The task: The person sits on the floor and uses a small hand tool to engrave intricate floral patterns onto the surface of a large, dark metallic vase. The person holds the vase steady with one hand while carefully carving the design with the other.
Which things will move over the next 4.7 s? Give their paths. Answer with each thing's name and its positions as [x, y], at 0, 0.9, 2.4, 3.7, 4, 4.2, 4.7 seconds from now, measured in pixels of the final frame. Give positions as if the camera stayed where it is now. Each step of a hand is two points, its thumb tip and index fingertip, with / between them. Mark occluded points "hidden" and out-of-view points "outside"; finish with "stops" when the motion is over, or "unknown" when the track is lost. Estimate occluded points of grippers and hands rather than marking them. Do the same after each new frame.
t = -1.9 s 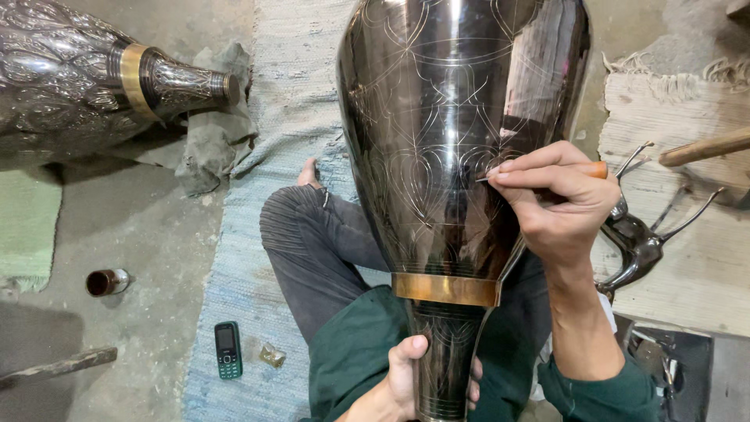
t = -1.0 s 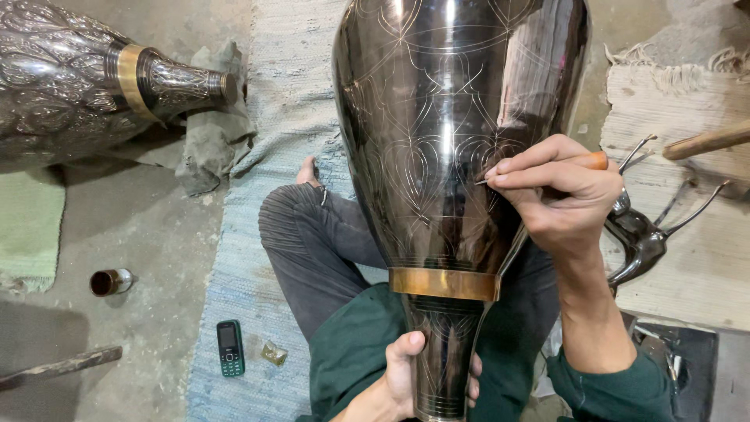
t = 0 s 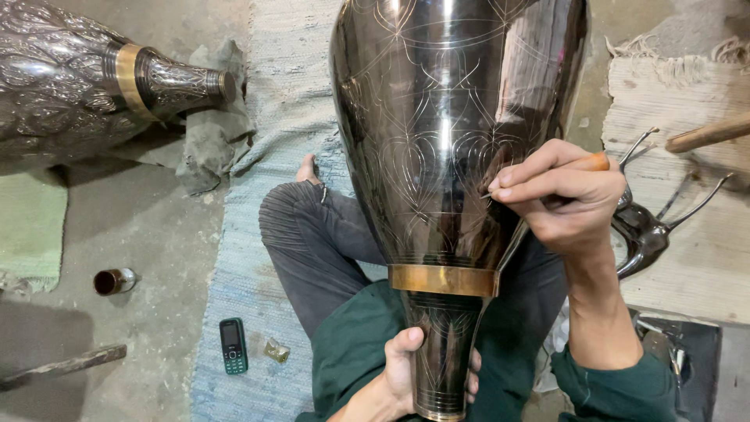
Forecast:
large dark vase with brass band and thin engraved outlines: [452, 154] [449, 168] [441, 174] [451, 176] stops
orange-handled engraving tool: [551, 176] [430, 101] [586, 242] [546, 185] [543, 188] [539, 184] [534, 184]
left hand: [413, 327]/[471, 340] [412, 329]/[469, 341] [390, 345]/[476, 330] [408, 344]/[471, 342] stops
right hand: [499, 183]/[505, 190] [397, 109]/[387, 105] [580, 232]/[590, 220] [498, 164]/[503, 173] [493, 166]/[503, 169] [489, 166]/[499, 168] [485, 162]/[494, 164]

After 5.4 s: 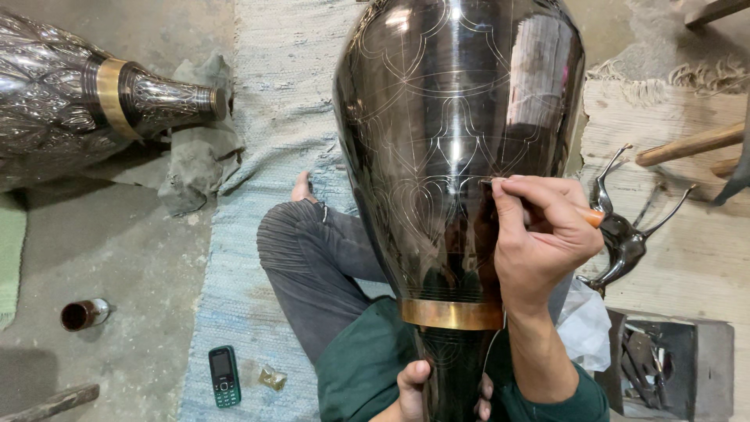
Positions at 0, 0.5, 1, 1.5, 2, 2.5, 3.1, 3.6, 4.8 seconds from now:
large dark vase with brass band and thin engraved outlines: [456, 188] [456, 187] [456, 185] [457, 183] [459, 177] [459, 176] [456, 175] stops
orange-handled engraving tool: [547, 200] [545, 201] [545, 199] [538, 194] [539, 191] [536, 190] [540, 186] stops
left hand: [422, 360]/[479, 354] [423, 357]/[483, 351] [423, 359]/[485, 355] [425, 356]/[486, 358] [425, 355]/[484, 360] [425, 352]/[487, 359] [422, 352]/[486, 368] [420, 352]/[486, 369] [418, 352]/[483, 361]
right hand: [497, 180]/[506, 182] [494, 182]/[502, 181] [493, 179]/[500, 179] [485, 178]/[490, 178] [485, 178]/[489, 178] [483, 182]/[486, 183] [490, 186]/[489, 189] [490, 189]/[491, 193] [493, 191]/[497, 195]

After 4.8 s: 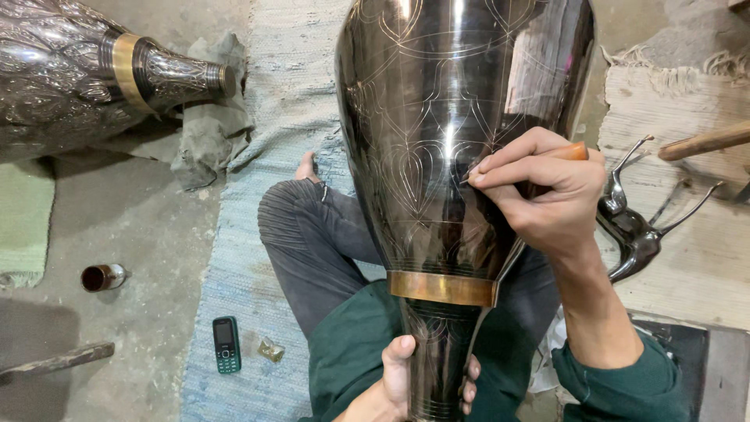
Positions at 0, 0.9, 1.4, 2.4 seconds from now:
orange-handled engraving tool: [531, 164] [537, 169] [546, 175] [554, 188]
right hand: [479, 171]/[480, 173] [490, 182]/[490, 184] [496, 187]/[500, 192] [505, 198]/[508, 201]

